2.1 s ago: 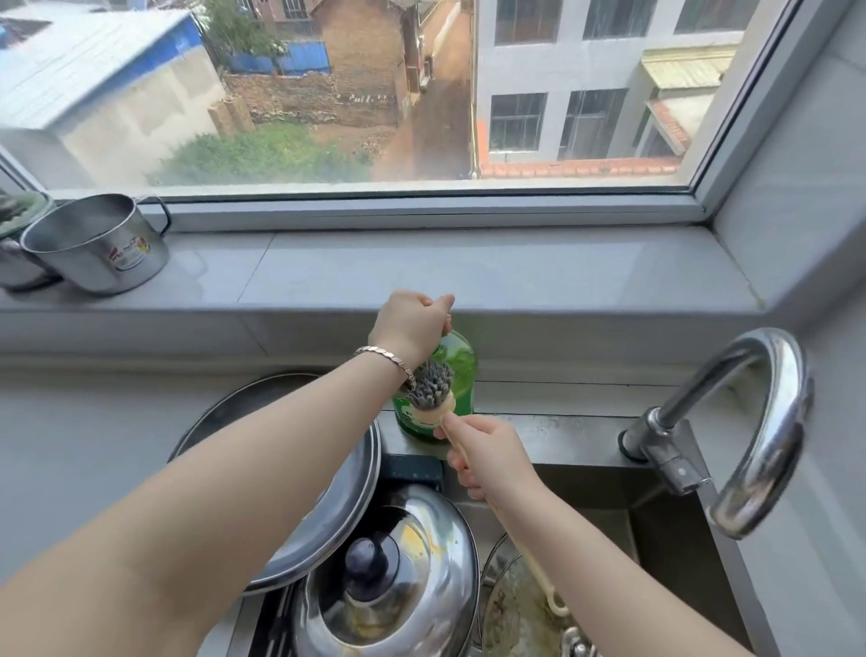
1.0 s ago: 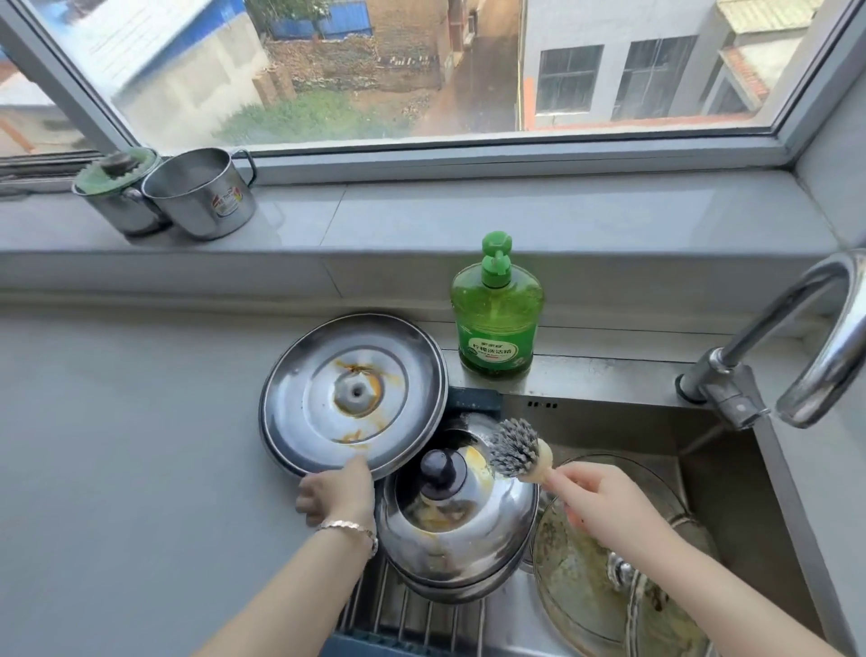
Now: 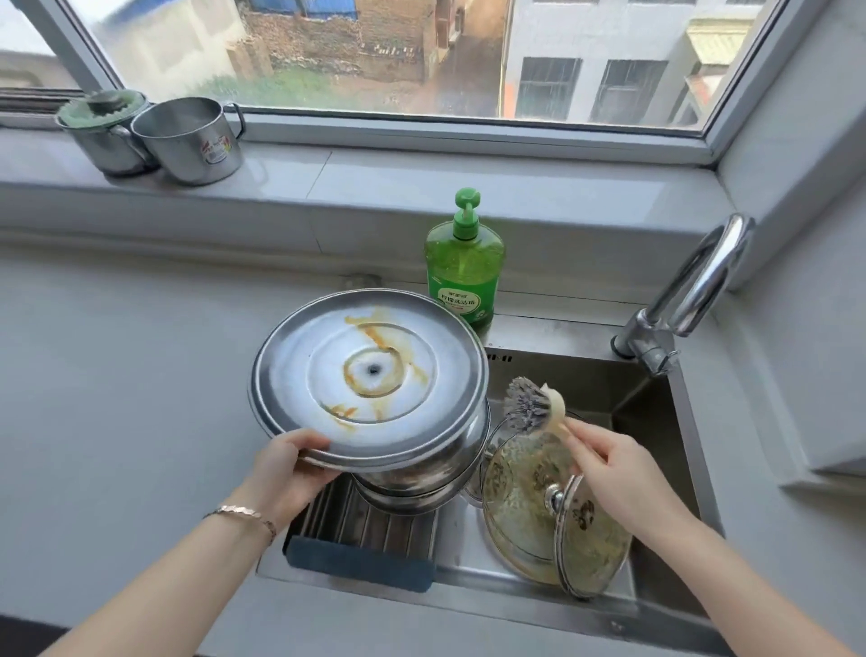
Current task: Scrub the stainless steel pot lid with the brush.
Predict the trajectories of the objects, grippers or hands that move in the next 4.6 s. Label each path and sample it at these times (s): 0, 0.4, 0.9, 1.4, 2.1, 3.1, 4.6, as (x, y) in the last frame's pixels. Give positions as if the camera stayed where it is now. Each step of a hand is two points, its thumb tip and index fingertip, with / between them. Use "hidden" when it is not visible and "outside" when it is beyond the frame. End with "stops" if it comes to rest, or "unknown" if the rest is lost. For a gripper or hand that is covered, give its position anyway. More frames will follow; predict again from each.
long-handled dish brush: (543, 409) (582, 455) (573, 482) (618, 465) (616, 492) (574, 447) (635, 379)
large flat stainless steel pot lid: (371, 375) (520, 440) (602, 498) (604, 519) (615, 534) (636, 577) (632, 554)
left hand: (334, 441)/(345, 413) (442, 494)/(456, 474) (520, 551)/(535, 498) (509, 557)/(524, 512) (521, 573)/(539, 508) (528, 581)/(544, 547) (518, 480)/(540, 472)
right hand: (561, 431)/(542, 412) (609, 471)/(577, 446) (596, 512)/(567, 475) (648, 491)/(620, 464) (643, 518)/(613, 486) (592, 486)/(574, 443) (605, 381)/(613, 378)

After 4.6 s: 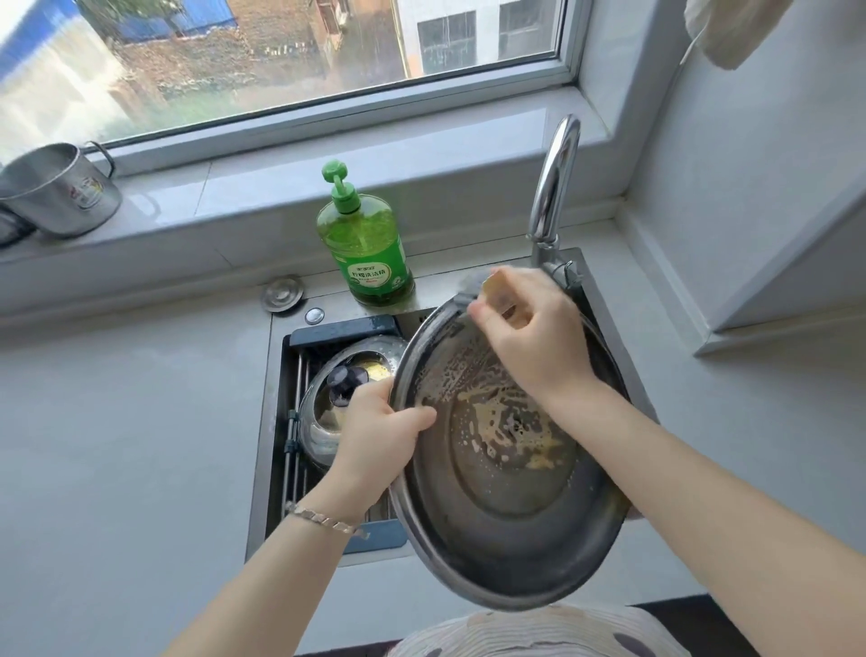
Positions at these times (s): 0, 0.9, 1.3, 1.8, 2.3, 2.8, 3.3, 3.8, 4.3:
long-handled dish brush: (495, 290) (574, 295) (571, 316) (604, 455) (649, 444) (504, 354) (450, 379) (457, 343) (497, 302)
large flat stainless steel pot lid: (507, 436) (491, 426) (483, 417) (463, 370) (481, 436) (492, 427) (487, 441) (509, 453) (493, 462)
left hand: (425, 412)/(440, 397) (412, 400)/(424, 401) (400, 405)/(411, 387) (378, 416)/(370, 394) (389, 393)/(394, 388) (415, 449)/(431, 408) (418, 460)/(445, 396) (434, 468)/(458, 402) (414, 467)/(445, 394)
right hand: (470, 299)/(477, 295) (553, 283)/(556, 293) (553, 306)/(561, 300) (561, 357)/(565, 372) (561, 356)/(549, 358) (486, 349)/(504, 304) (434, 388)/(436, 342) (433, 354)/(442, 301) (472, 310)/(483, 282)

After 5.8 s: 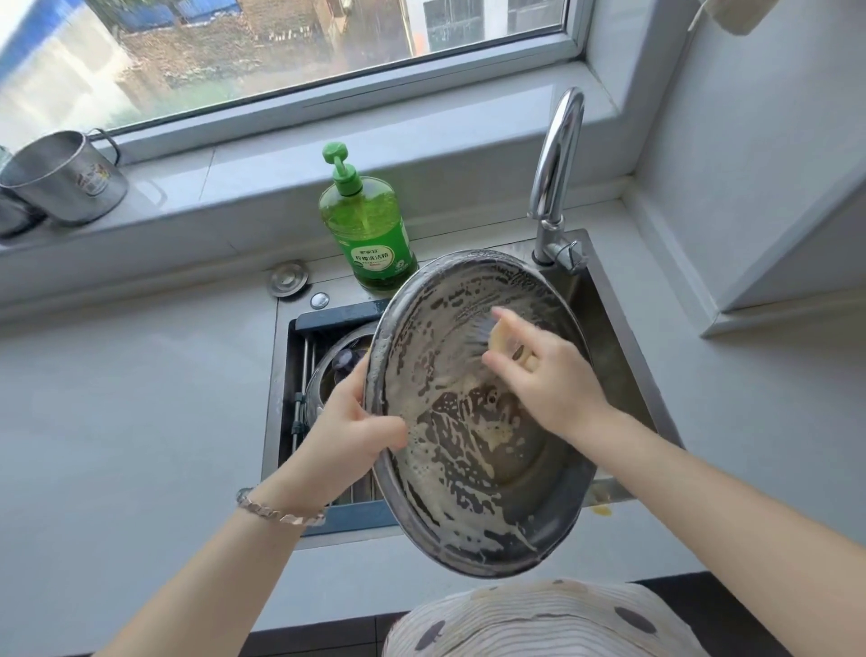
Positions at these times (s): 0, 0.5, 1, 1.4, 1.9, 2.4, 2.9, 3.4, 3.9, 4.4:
long-handled dish brush: (503, 340) (526, 368) (605, 443) (629, 429) (590, 253) (441, 312) (554, 268) (519, 313) (527, 342) (554, 357)
large flat stainless steel pot lid: (480, 410) (484, 417) (463, 381) (472, 397) (485, 433) (490, 426) (502, 411) (509, 425) (496, 410) (477, 382)
left hand: (402, 440)/(420, 353) (415, 439)/(422, 350) (394, 426)/(389, 370) (362, 355)/(349, 328) (411, 413)/(424, 359) (426, 420)/(451, 341) (427, 434)/(442, 345) (431, 440)/(448, 351) (419, 441)/(431, 345) (406, 425)/(413, 333)
right hand: (486, 348)/(491, 300) (513, 374)/(521, 337) (559, 361)/(562, 388) (565, 351)/(556, 346) (564, 254)/(613, 226) (429, 324)/(431, 283) (535, 259)/(553, 241) (506, 322)/(509, 304) (513, 348)/(515, 327) (539, 361)/(539, 355)

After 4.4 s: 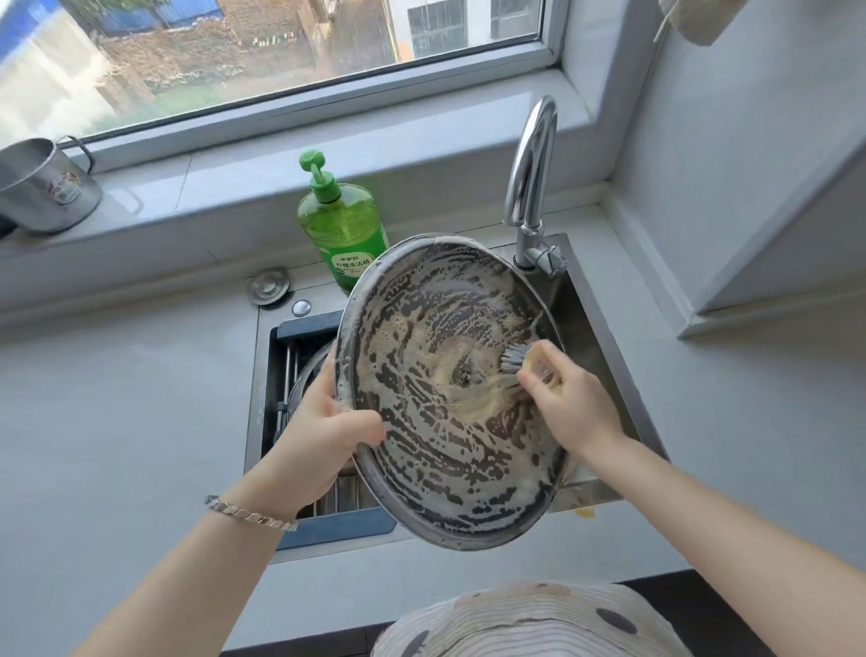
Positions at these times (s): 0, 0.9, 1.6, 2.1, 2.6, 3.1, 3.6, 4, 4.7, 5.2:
long-handled dish brush: (532, 362) (542, 343) (487, 248) (538, 369) (604, 446) (632, 435) (537, 295) (499, 300) (455, 350) (462, 332)
large flat stainless steel pot lid: (453, 389) (446, 398) (445, 393) (410, 366) (456, 360) (512, 369) (483, 380) (470, 390) (460, 407) (459, 399)
left hand: (382, 434)/(388, 341) (369, 438)/(380, 343) (375, 419)/(403, 328) (341, 416)/(336, 338) (390, 402)/(402, 380) (545, 447)/(529, 427) (465, 321)/(453, 362) (456, 333)/(446, 376) (419, 310)/(424, 364) (412, 320)/(418, 372)
right hand: (517, 366)/(518, 360) (531, 352)/(535, 327) (473, 247)/(472, 235) (530, 353)/(530, 342) (554, 364)/(568, 375) (577, 366)/(591, 365) (520, 286)/(519, 278) (483, 302)/(478, 293) (437, 350)/(436, 320) (448, 334)/(445, 316)

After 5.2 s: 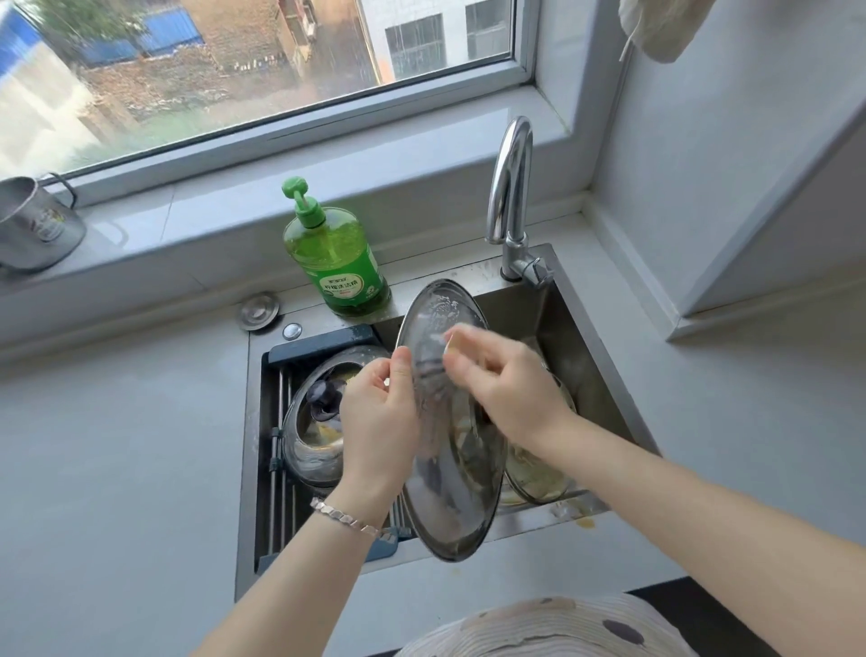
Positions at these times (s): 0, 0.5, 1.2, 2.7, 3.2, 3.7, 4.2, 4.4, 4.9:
long-handled dish brush: (451, 352) (486, 351) (456, 399) (419, 426) (407, 424) (474, 454) (485, 405) (496, 396) (450, 417)
large flat stainless steel pot lid: (451, 420) (458, 424) (438, 415) (408, 380) (428, 370) (397, 348) (391, 374) (398, 379) (404, 394)
left hand: (400, 344)/(408, 396) (403, 344)/(397, 395) (381, 341)/(388, 383) (351, 343)/(356, 377) (356, 351)/(366, 371) (308, 336)/(323, 349) (314, 355)/(329, 363) (319, 360)/(334, 368) (335, 361)/(353, 376)
right hand: (436, 356)/(433, 337) (476, 332)/(467, 337) (449, 389)/(443, 387) (402, 437)/(390, 407) (398, 436)/(384, 404) (462, 454)/(458, 445) (479, 396)/(478, 404) (489, 380)/(483, 383) (452, 409)/(452, 419)

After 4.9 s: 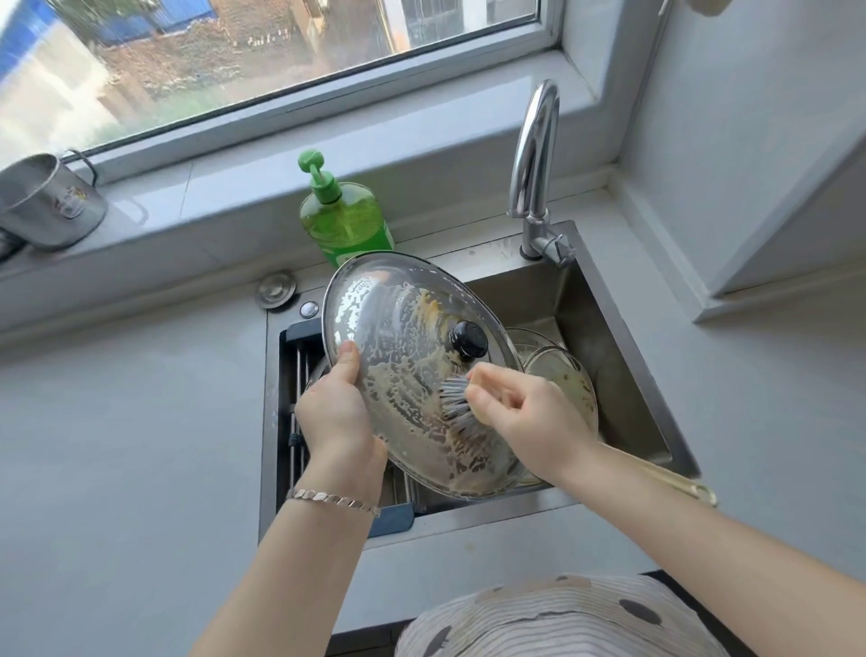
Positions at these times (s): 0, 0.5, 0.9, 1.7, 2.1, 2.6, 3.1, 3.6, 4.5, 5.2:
long-handled dish brush: (468, 396) (498, 381) (525, 352) (487, 362) (506, 388) (497, 382) (557, 364) (539, 353) (532, 343) (500, 392)
large flat stainless steel pot lid: (422, 373) (428, 388) (423, 394) (433, 388) (431, 392) (430, 394) (466, 426) (482, 425) (452, 385) (451, 398)
left hand: (353, 338)/(370, 353) (363, 345)/(378, 364) (348, 344)/(355, 380) (401, 350)/(401, 408) (384, 345)/(380, 397) (393, 352)/(390, 403) (388, 367)/(397, 379) (416, 359)/(419, 373) (382, 369)/(423, 364) (381, 379)/(433, 376)
right hand: (470, 388)/(470, 399) (492, 354)/(483, 370) (524, 333)/(518, 337) (465, 352)/(484, 361) (488, 354)/(488, 374) (491, 360)/(495, 374) (502, 403)/(530, 366) (495, 393)/(515, 347) (500, 331)/(529, 336) (492, 374)/(488, 376)

